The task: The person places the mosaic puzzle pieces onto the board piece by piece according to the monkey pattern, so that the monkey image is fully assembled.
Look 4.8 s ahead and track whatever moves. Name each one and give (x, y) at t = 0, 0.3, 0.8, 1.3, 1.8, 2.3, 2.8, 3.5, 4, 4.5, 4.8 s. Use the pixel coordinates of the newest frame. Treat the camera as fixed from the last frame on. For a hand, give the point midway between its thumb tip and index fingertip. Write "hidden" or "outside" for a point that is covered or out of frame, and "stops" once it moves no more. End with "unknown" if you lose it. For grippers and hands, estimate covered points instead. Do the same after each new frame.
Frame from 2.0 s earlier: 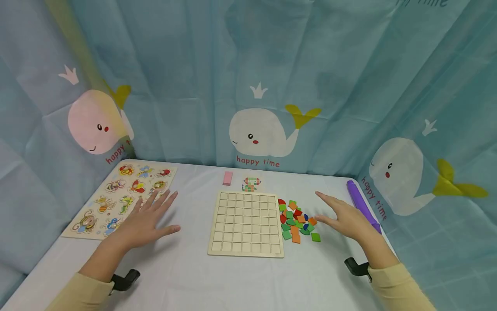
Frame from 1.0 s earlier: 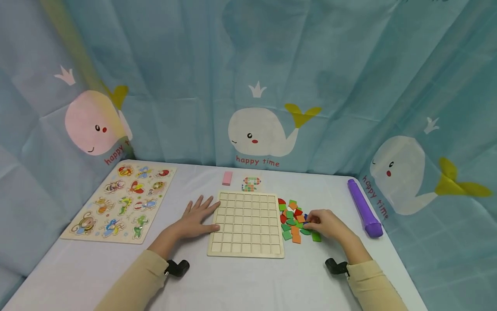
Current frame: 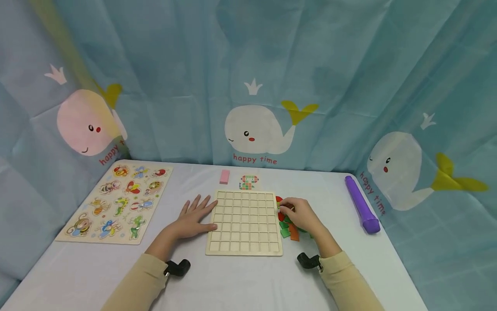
orange square tile: (293, 229) (293, 229) (293, 229) (293, 229) (293, 229) (293, 229) (293, 229) (292, 226) (269, 207) (263, 210) (262, 211)
right hand: (274, 209) (269, 209) (264, 209) (263, 209) (282, 210) (290, 222) (288, 229) (288, 226) (265, 207) (257, 209) (257, 207)

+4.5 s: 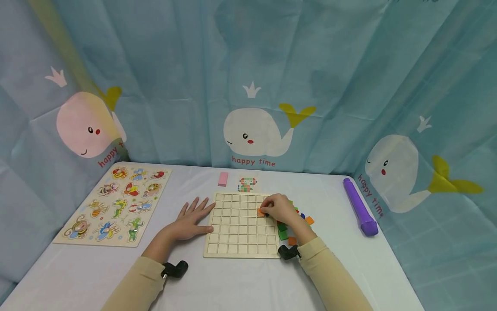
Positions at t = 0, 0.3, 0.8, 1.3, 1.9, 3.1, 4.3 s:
red quarter-circle tile: (280, 219) (280, 219) (280, 219) (279, 219) (281, 217) (262, 203) (260, 206)
right hand: (255, 211) (256, 209) (271, 215) (274, 218) (276, 220) (257, 204) (274, 197)

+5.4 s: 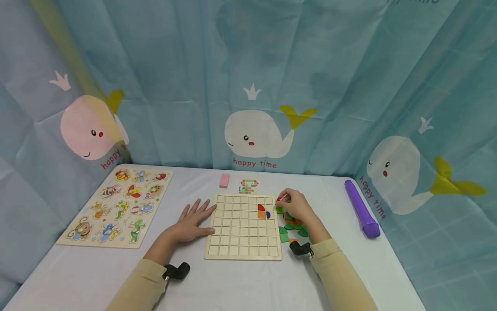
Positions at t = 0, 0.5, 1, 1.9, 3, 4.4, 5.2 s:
red quarter-circle tile: (280, 199) (270, 211) (263, 222) stops
green square tile: hidden hidden hidden hidden hidden (288, 215) (266, 213)
right hand: (273, 202) (266, 210) (259, 221) (256, 223) (267, 217) (284, 218) (261, 212)

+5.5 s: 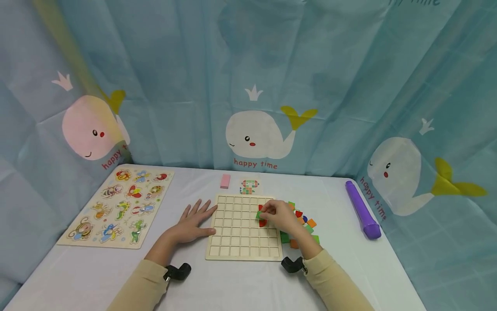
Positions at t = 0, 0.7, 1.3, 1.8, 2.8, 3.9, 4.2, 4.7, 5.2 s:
white eye tile: hidden hidden hidden hidden (294, 212) (278, 207) (267, 212) (257, 215) (254, 216)
right hand: (256, 216) (248, 223) (258, 218) (279, 213) (290, 215) (273, 209) (262, 213) (252, 212) (249, 214)

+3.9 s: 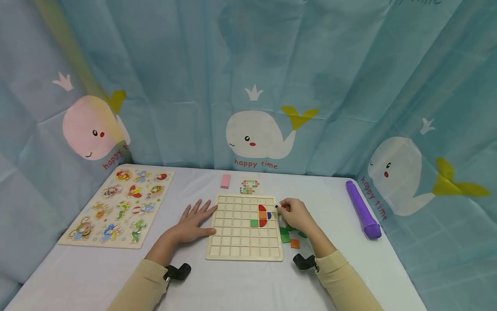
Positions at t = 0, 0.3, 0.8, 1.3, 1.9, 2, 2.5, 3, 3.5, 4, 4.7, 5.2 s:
white eye tile: (278, 207) (267, 212) (257, 214) stops
light green square tile: (291, 204) (291, 204) (291, 204) (291, 204) (292, 203) (292, 203) (292, 203) (293, 204) (289, 201) (273, 201) (257, 206) (254, 206)
right hand: (273, 209) (263, 213) (252, 212) (249, 214) (269, 206) (273, 205) (289, 201) (288, 206) (286, 201) (271, 201) (254, 205) (249, 206)

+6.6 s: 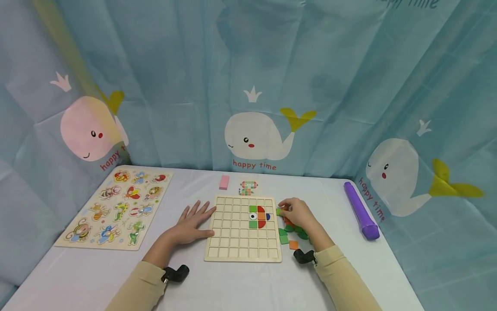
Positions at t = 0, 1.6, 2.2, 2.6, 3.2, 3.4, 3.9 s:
light green square tile: (280, 212) (271, 201) (253, 204) (247, 205) (244, 208) stops
right hand: (274, 211) (268, 202) (251, 204) (243, 204) (239, 207) (240, 208) (248, 205)

